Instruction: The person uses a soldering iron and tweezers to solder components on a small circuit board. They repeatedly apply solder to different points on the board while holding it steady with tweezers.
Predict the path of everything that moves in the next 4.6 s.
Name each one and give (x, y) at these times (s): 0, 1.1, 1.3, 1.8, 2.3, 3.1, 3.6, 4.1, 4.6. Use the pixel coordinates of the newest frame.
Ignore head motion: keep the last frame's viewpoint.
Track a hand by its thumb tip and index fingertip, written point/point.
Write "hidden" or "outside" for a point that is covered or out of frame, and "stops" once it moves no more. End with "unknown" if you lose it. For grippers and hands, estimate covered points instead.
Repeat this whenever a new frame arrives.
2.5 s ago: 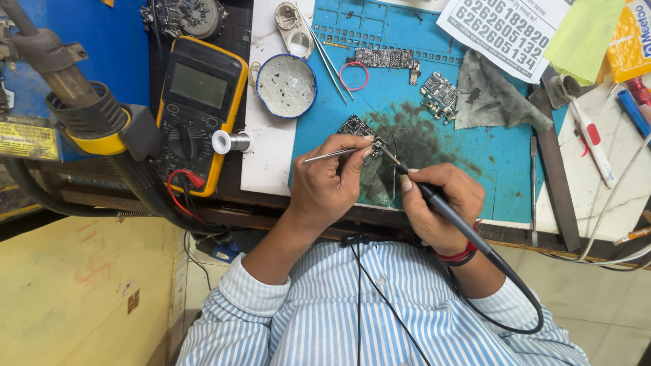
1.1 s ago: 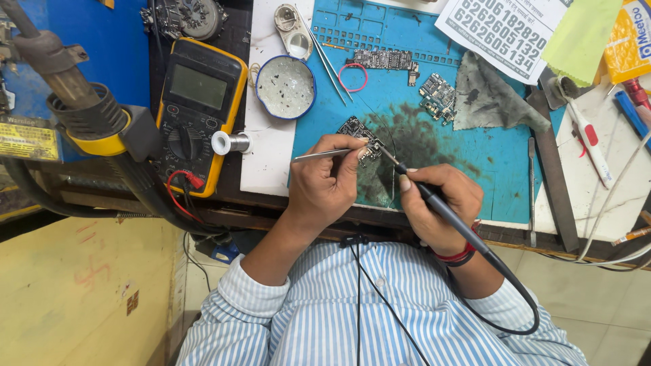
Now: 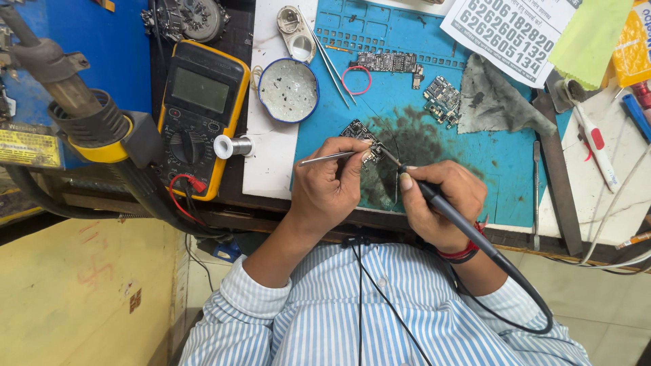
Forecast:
black soldering iron: (439, 201) (433, 202) (433, 202) (433, 202) (433, 203) (410, 171) (377, 159) (389, 141) (433, 138)
flat steel tweezers: (330, 157) (329, 157) (329, 157) (329, 156) (330, 156) (290, 152) (262, 134) (285, 82) (337, 18)
small black circuit board: (361, 141) (360, 140) (361, 140) (361, 140) (362, 139) (364, 135) (345, 121) (360, 118) (373, 119)
left hand: (365, 150)/(361, 143) (364, 151)/(361, 144) (364, 150)/(362, 144) (364, 150)/(361, 143) (364, 149)/(361, 142) (326, 146)/(318, 136) (295, 123)/(287, 116) (322, 79)/(316, 69) (378, 32)/(372, 23)
right hand: (406, 174)/(414, 172) (402, 176)/(412, 173) (402, 176)/(411, 173) (402, 179)/(412, 174) (402, 178)/(411, 174) (395, 170)/(373, 133) (367, 158)/(344, 126) (356, 142)/(371, 94) (400, 126)/(424, 83)

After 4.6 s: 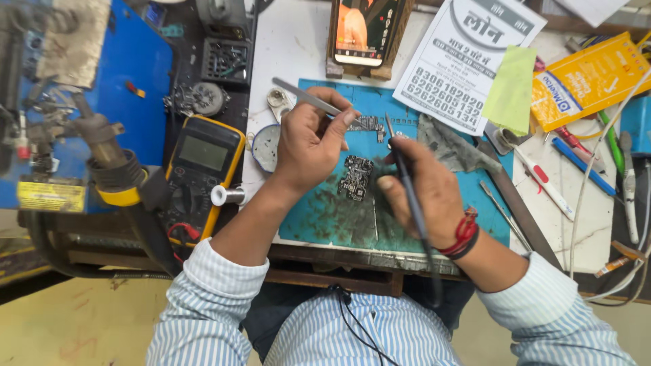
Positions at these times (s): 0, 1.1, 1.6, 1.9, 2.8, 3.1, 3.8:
black soldering iron: (409, 191) (507, 173) (446, 227) (442, 233) (444, 232) (443, 232) (439, 236)
flat steel tweezers: (320, 104) (365, 128) (365, 145) stops
small black circuit board: (356, 178) (368, 189) (367, 193) stops
left hand: (353, 112)/(348, 106) (374, 167)/(373, 152) (372, 180)/(371, 169) stops
right hand: (380, 183)/(395, 147) (480, 175)/(473, 178) (406, 223)/(413, 217) (403, 222)/(416, 215) (411, 223)/(419, 219) (411, 224)/(419, 219) (407, 227)/(415, 222)

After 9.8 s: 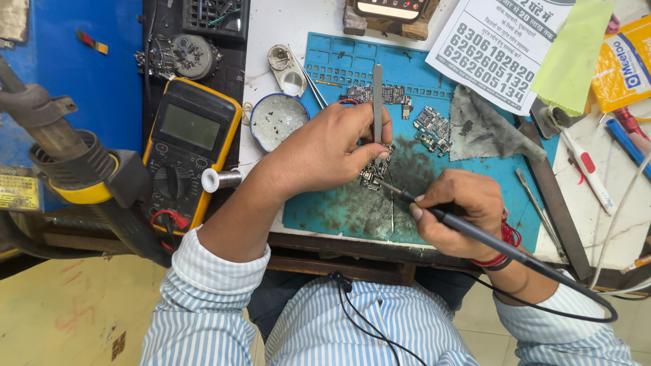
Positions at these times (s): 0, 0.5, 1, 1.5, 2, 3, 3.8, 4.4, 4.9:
black soldering iron: (451, 220) (449, 221) (453, 223) (456, 222) (476, 208) (386, 194) (447, 225) stops
flat steel tweezers: (377, 107) (377, 107) (378, 108) (377, 108) (375, 100) (279, 178) (316, 188) (329, 201) (329, 202)
small black circuit board: (375, 170) (374, 169) (376, 170) (375, 170) (374, 164) (355, 159) (366, 178) stops
left hand: (386, 153)/(384, 137) (384, 153)/(383, 137) (385, 153)/(384, 137) (386, 153)/(384, 135) (384, 143)/(382, 127) (319, 170)/(304, 160) (355, 179)/(349, 172) (365, 191)/(358, 185) (364, 191)/(357, 185)
right hand: (417, 207)/(425, 202) (418, 208)/(425, 203) (423, 208)/(430, 205) (425, 207)/(431, 204) (441, 188)/(450, 187) (370, 188)/(373, 155) (421, 205)/(428, 198) (422, 211)/(429, 206) (421, 210)/(428, 205)

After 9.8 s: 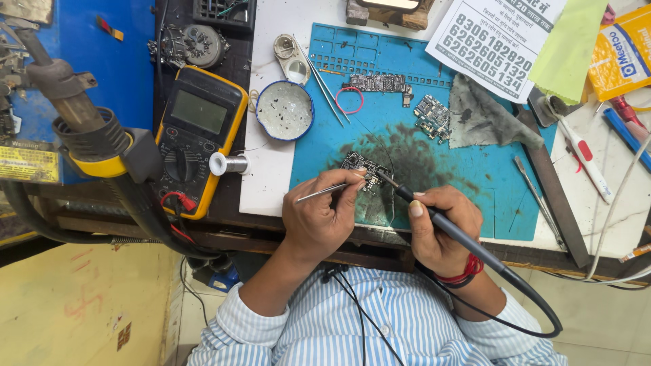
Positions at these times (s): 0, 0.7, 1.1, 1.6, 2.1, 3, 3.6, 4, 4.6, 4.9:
black soldering iron: (439, 220) (446, 221) (446, 221) (443, 222) (439, 222) (405, 214) (443, 224) (434, 228) stops
right hand: (416, 200)/(422, 198) (422, 201)/(427, 200) (421, 203)/(428, 202) (419, 203)/(426, 203) (419, 203)/(424, 203) (384, 197)/(388, 177) (417, 215)/(428, 193) (403, 213)/(413, 202) stops

